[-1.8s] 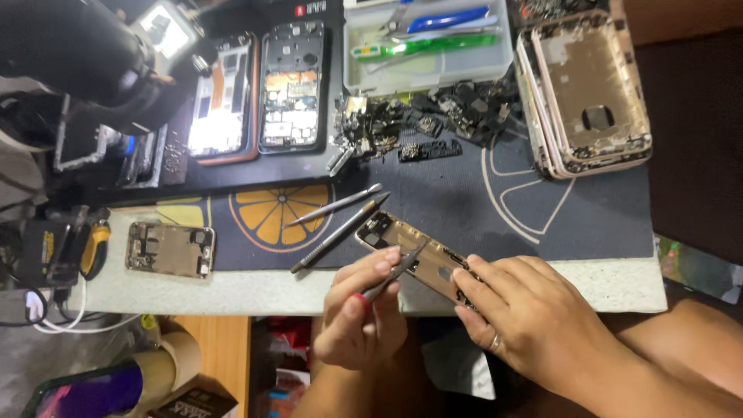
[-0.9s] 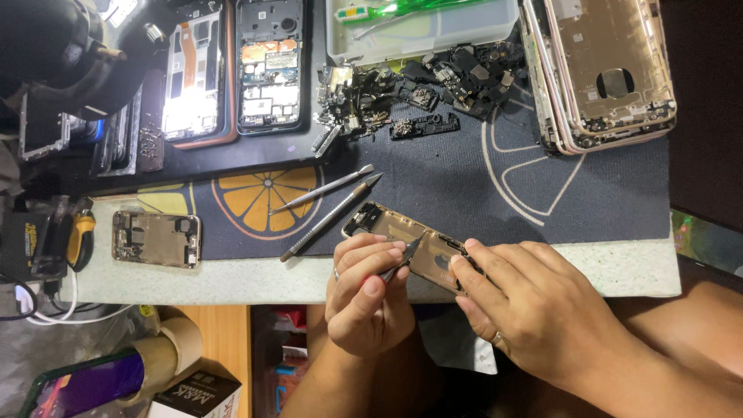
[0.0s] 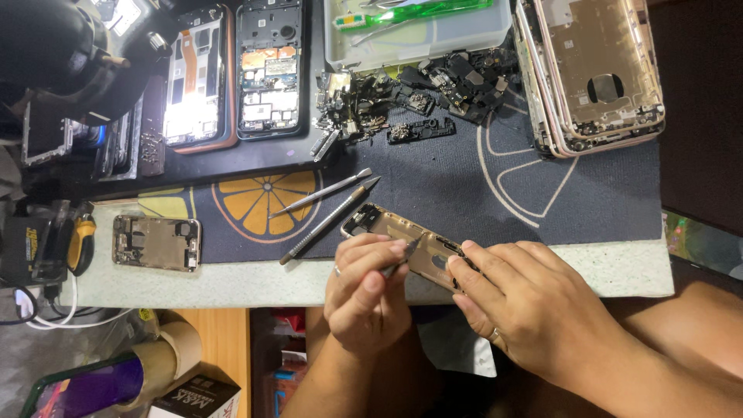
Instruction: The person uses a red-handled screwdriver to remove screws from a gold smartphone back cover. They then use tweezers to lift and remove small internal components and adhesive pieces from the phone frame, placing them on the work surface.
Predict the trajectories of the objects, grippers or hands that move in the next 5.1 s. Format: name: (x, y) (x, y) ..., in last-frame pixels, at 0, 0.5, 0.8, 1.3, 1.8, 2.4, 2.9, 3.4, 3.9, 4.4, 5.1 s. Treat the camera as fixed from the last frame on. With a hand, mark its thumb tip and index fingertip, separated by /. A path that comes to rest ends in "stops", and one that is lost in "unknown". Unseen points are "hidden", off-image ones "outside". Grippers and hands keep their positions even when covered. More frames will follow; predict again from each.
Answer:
left hand: (400, 265)/(373, 275) (406, 260)/(369, 271) (397, 264)/(370, 274) (407, 262)/(375, 273) (415, 261)/(379, 272) (411, 262)/(380, 270) (411, 260)/(378, 274) (413, 258)/(377, 275) (405, 257)/(377, 272) (409, 252)/(371, 264) (408, 259)/(374, 269)

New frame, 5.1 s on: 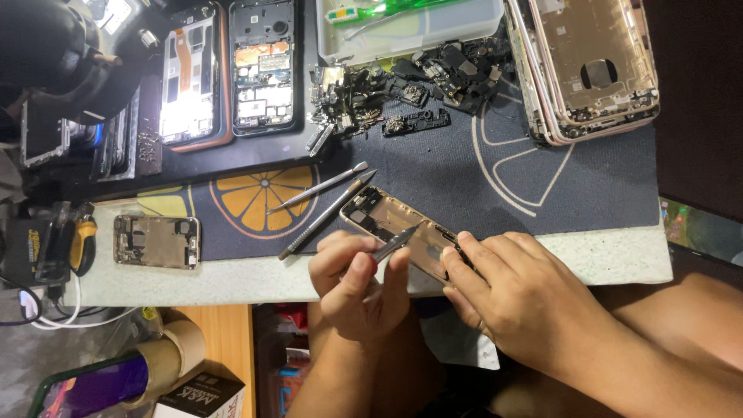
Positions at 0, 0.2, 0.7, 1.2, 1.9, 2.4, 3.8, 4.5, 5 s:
red-capped precision screwdriver: (389, 247) (389, 247) (389, 246) (379, 244) (354, 233) (354, 241) (338, 241) (346, 236) (349, 277)
gold smartphone back cover: (413, 237) (412, 236) (412, 237) (413, 236) (415, 227) (412, 223) (412, 223) (412, 223) (397, 233)
left hand: (400, 251)/(364, 261) (402, 249)/(364, 264) (403, 246)/(359, 259) (387, 241)/(342, 253) (341, 243)/(288, 243) (341, 249)/(285, 247) (358, 243)/(299, 236) (344, 246)/(285, 246) (354, 286)/(299, 316)
right hand: (452, 294)/(450, 250) (459, 296)/(450, 248) (455, 298)/(450, 251) (452, 297)/(450, 250) (457, 256)/(453, 218) (437, 235)/(438, 219) (361, 97)/(344, 72) (455, 277)/(447, 204) (449, 275)/(438, 236)

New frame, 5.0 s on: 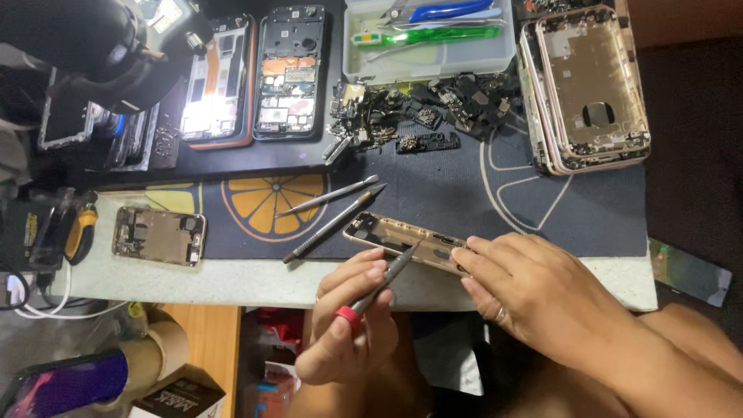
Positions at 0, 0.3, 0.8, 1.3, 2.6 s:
red-capped precision screwdriver: (381, 282) (385, 268) (402, 262) (404, 263) (413, 271)
left hand: (382, 292)/(335, 317) (381, 281)/(342, 298) (405, 268)/(376, 282) (406, 269)/(379, 283) (427, 268)/(407, 282)

